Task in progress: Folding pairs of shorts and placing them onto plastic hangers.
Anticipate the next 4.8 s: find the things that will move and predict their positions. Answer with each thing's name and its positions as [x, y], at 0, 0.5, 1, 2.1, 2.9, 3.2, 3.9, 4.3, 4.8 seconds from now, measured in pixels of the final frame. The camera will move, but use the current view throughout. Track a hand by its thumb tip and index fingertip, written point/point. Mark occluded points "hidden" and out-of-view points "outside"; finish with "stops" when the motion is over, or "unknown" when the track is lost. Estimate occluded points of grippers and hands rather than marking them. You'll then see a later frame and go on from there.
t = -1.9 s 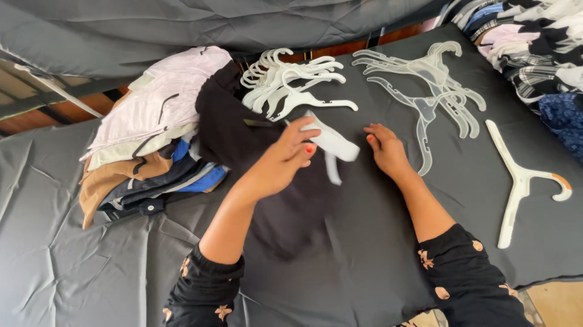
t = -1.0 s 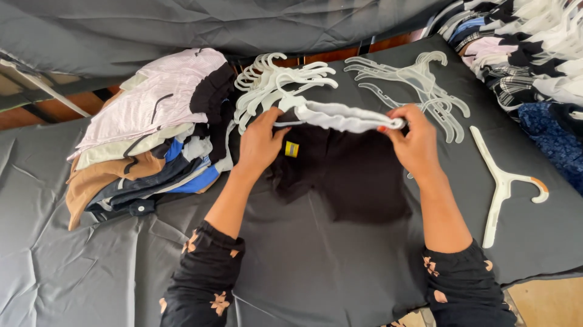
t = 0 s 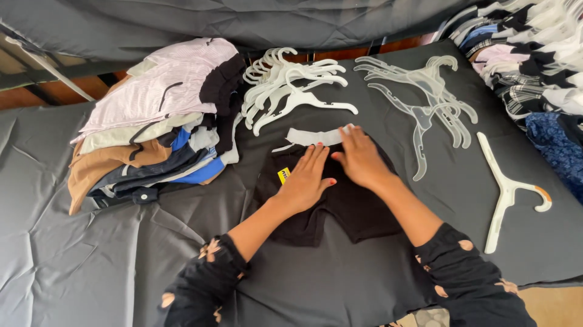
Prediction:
left hand: [335, 180]/[327, 149] [313, 181]/[312, 157] [329, 202]/[323, 174] [316, 217]/[317, 190] [319, 169]/[313, 141] [309, 164]/[300, 140] [289, 208]/[291, 185] [323, 189]/[316, 157] [306, 185]/[304, 162]
right hand: [334, 154]/[341, 129] [352, 167]/[351, 146] [340, 188]/[345, 161] [324, 214]/[320, 185] [314, 159]/[314, 140] [343, 152]/[345, 135] [359, 197]/[361, 172] [324, 176]/[332, 151] [354, 165]/[363, 145]

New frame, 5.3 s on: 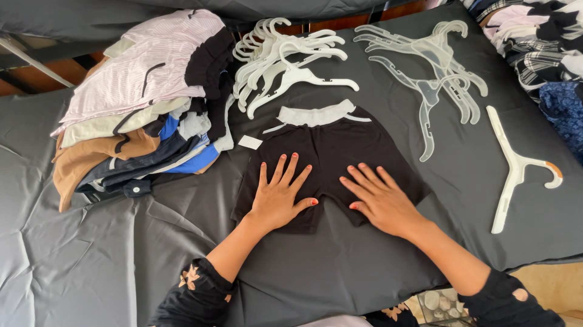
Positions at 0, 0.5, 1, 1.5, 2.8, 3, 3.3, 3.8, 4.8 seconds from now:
black shorts with grey waistband: [325, 163] [325, 166] [310, 170] [283, 168] [304, 173] stops
left hand: [316, 201]/[309, 167] [320, 204]/[313, 167] [254, 144]/[274, 147] [257, 146]/[264, 144] [304, 194]/[286, 151] [301, 190]/[286, 152] [293, 182]/[286, 152] [296, 195]/[287, 158] [292, 172]/[288, 143]
right hand: [350, 206]/[342, 179] [421, 181]/[422, 161] [338, 121]/[348, 86] [254, 241]/[234, 205] [291, 160]/[298, 132] [294, 165]/[305, 137] [297, 230]/[284, 200] [328, 184]/[328, 167] [310, 176]/[314, 146]

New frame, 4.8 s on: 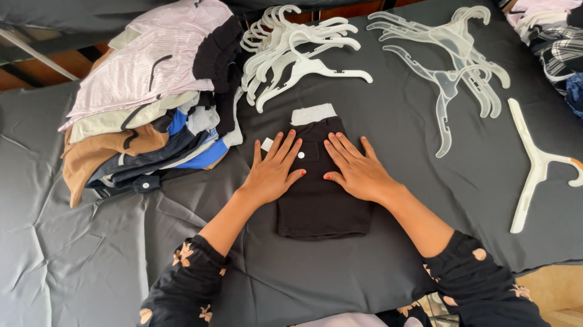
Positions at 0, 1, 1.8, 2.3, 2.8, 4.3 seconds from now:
black shorts with grey waistband: [321, 174] [321, 174] [340, 160] [342, 154] [332, 155] [332, 155]
left hand: [304, 172]/[300, 141] [317, 195]/[312, 181] [344, 124]/[331, 121] [310, 130]/[314, 114] [328, 156]/[313, 120] [326, 187]/[312, 157]
right hand: [323, 175]/[326, 144] [345, 194]/[361, 164] [375, 191]/[387, 140] [341, 213]/[330, 205] [341, 154]/[341, 129] [337, 173]/[351, 144]

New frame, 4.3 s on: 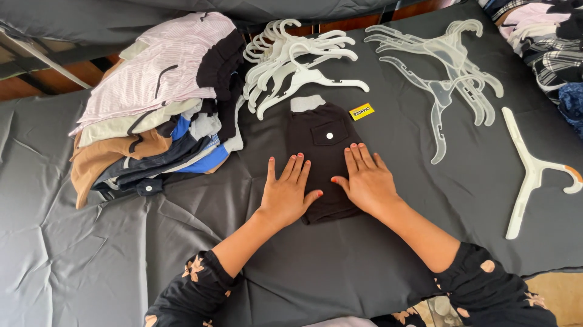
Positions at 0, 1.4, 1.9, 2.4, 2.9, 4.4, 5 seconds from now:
left hand: [322, 192]/[309, 163] [314, 200]/[316, 172] [318, 148]/[315, 142] [283, 135]/[287, 123] [286, 155]/[274, 131] [315, 134]/[304, 114] [311, 176]/[311, 148]
right hand: [334, 179]/[348, 150] [349, 175]/[354, 147] [324, 173]/[320, 152] [330, 172]/[331, 148] [363, 148]/[368, 128] [348, 124]/[361, 107] [359, 160]/[356, 139]

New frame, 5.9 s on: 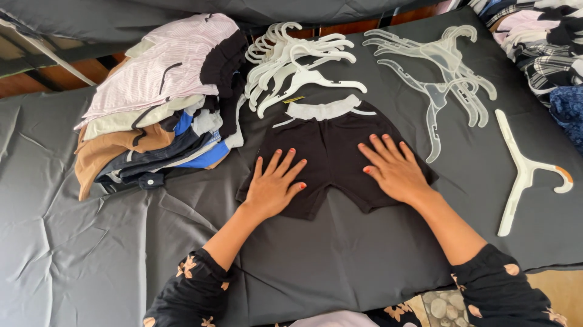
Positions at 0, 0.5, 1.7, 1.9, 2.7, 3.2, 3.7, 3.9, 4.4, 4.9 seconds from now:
white plastic hanger: [307, 76] [307, 76] [307, 76] [306, 76] [376, 42] [339, 27] [306, 33] [307, 35] [307, 40] [332, 42]
bunch of white plastic hangers: [291, 53] [291, 53] [291, 53] [291, 53] [291, 53] [291, 53] [279, 59] [276, 68] [285, 72] [289, 69]
left hand: [304, 185]/[305, 162] [298, 127]/[293, 109] [302, 124]/[301, 117] [304, 124]/[303, 116] [303, 121]/[300, 117] [301, 121]/[301, 119] [302, 121]/[300, 119] [301, 119]/[300, 117] [297, 117]/[291, 116] [298, 117]/[291, 113]
right hand: [365, 168]/[362, 147] [337, 138]/[346, 114] [323, 88]/[327, 66] [328, 89]/[325, 75] [387, 58]/[394, 59] [358, 54]/[356, 27] [328, 50]/[322, 29] [329, 52]/[324, 31] [336, 64]/[322, 38] [365, 67]/[350, 35]

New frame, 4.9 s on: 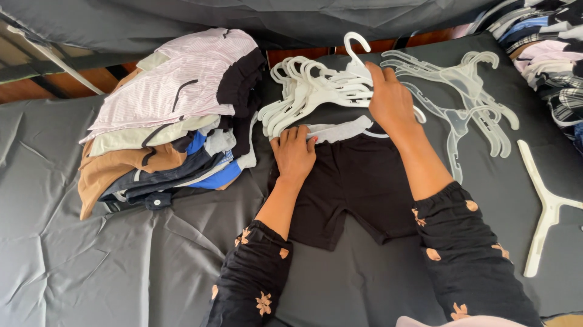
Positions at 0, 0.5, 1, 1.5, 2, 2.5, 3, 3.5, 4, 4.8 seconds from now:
black shorts with grey waistband: [344, 182] [344, 179] [345, 181] [345, 182] [343, 180] [346, 180] [350, 181] [356, 186] [360, 192] [355, 190]
white plastic hanger: [359, 72] [395, 79] [400, 101] [398, 106] [398, 100] [409, 103] [464, 62] [428, 89] [388, 118] [382, 120]
left hand: [313, 138]/[306, 135] [314, 140]/[308, 137] [312, 140]/[306, 136] [311, 140]/[304, 135] [306, 139]/[300, 133] [313, 144]/[313, 139] [326, 144]/[330, 146] [342, 157]/[341, 164] [337, 154]/[347, 159] [330, 137]/[330, 138]
right hand: [384, 93]/[370, 63] [411, 99]/[409, 84] [420, 118]/[414, 107] [422, 120]/[414, 110] [417, 116]/[413, 104] [430, 118]/[427, 109] [448, 80]/[452, 80] [433, 93]/[425, 98] [396, 127]/[401, 125] [387, 120]/[390, 123]

